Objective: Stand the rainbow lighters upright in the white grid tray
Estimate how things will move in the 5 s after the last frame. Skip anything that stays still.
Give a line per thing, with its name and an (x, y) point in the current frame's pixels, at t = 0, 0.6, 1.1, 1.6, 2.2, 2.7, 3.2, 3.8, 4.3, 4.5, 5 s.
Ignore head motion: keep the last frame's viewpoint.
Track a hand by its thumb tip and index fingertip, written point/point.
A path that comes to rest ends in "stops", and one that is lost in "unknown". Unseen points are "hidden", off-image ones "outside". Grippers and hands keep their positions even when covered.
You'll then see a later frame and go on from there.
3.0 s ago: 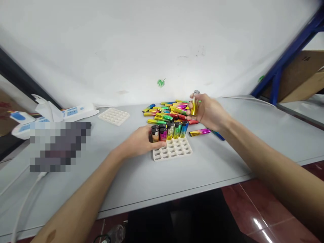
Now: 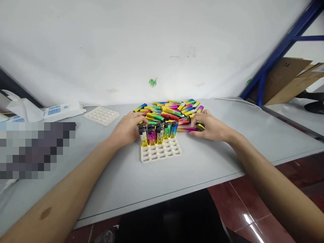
magenta and gold lighter: (187, 130) (195, 122) (195, 124) (196, 124) (189, 128) (169, 136) (167, 133) stops
green and gold lighter: hidden hidden hidden hidden hidden hidden hidden hidden (162, 115) (164, 114) (186, 115)
left hand: (143, 132)/(147, 127) (140, 129)/(146, 127) (140, 129)/(146, 126) (140, 130)/(146, 126) (140, 130)/(145, 124) (141, 128)/(146, 124) (147, 119)/(151, 115) (147, 117)/(152, 114) (158, 120)/(157, 117) (155, 123)/(156, 116) (143, 131)/(148, 129)
right hand: (192, 133)/(193, 128) (189, 114)/(187, 120) (192, 117)/(193, 129) (193, 115)/(194, 127) (188, 125)/(192, 131) (169, 140)/(171, 132) (170, 137)/(173, 132) (174, 130)/(172, 130) (163, 118)/(163, 112) (166, 114)/(169, 112) (185, 100)/(183, 116)

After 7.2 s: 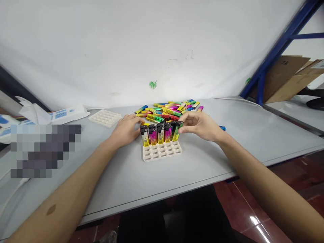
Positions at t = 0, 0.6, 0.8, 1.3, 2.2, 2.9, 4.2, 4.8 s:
blue and gold lighter: (206, 131) (206, 131) (206, 131) (201, 124) (192, 113) (186, 121) (189, 123) (189, 123)
right hand: (178, 132)/(180, 125) (178, 126)/(183, 124) (194, 108)/(197, 117) (184, 131)/(185, 128) (185, 117)/(191, 116) (185, 119)/(184, 117) (188, 114)/(187, 124) (187, 113)/(186, 124)

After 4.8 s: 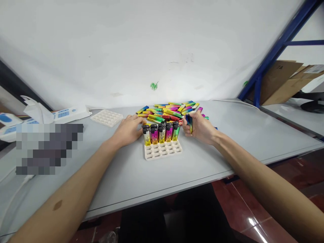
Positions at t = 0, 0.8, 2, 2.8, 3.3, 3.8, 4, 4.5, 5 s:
blue and gold lighter: (189, 123) (177, 125) (147, 139) stops
blue and gold lighter: hidden (196, 129) hidden (187, 115) (185, 121) (183, 119) (184, 118) (188, 119) (189, 119)
right hand: (188, 114)/(187, 124) (177, 119)/(180, 116) (188, 122)/(190, 121) (185, 107)/(185, 109) (181, 113)/(182, 119) (181, 112)/(182, 120) (180, 112)/(181, 118) (187, 112)/(189, 123) (188, 111)/(190, 123)

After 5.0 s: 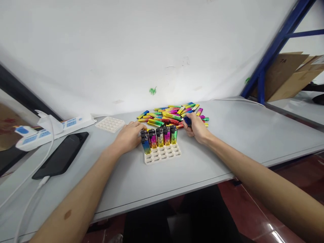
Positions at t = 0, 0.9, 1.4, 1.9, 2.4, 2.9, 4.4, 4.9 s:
blue and gold lighter: (187, 122) (182, 118) (152, 142) stops
silver and gold lighter: hidden hidden (150, 129) (147, 122) (164, 111) (183, 113) (179, 119) (177, 121)
left hand: (141, 136)/(147, 132) (145, 136)/(151, 134) (141, 133)/(146, 129) (145, 125)/(146, 123) (150, 127)/(150, 118) (145, 136)/(151, 127) (148, 136)/(153, 131) (148, 137)/(153, 132)
right hand: (186, 114)/(188, 126) (181, 114)/(184, 113) (154, 147)/(155, 141) (156, 124)/(158, 125) (171, 106)/(174, 109) (182, 103)/(180, 111) (178, 109)/(182, 123) (172, 110)/(177, 118)

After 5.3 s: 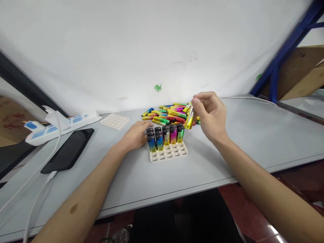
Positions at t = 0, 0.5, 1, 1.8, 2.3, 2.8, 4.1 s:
silver and gold lighter: (191, 115) (167, 137) stops
red and gold lighter: hidden hidden hidden (189, 124) (189, 126) (186, 117) (189, 119)
right hand: (194, 99)/(195, 101) (163, 136)/(167, 130) (161, 142)/(166, 135) (191, 127)/(189, 123) (187, 132)/(186, 129) (182, 118)/(185, 118) (186, 110)/(192, 123)

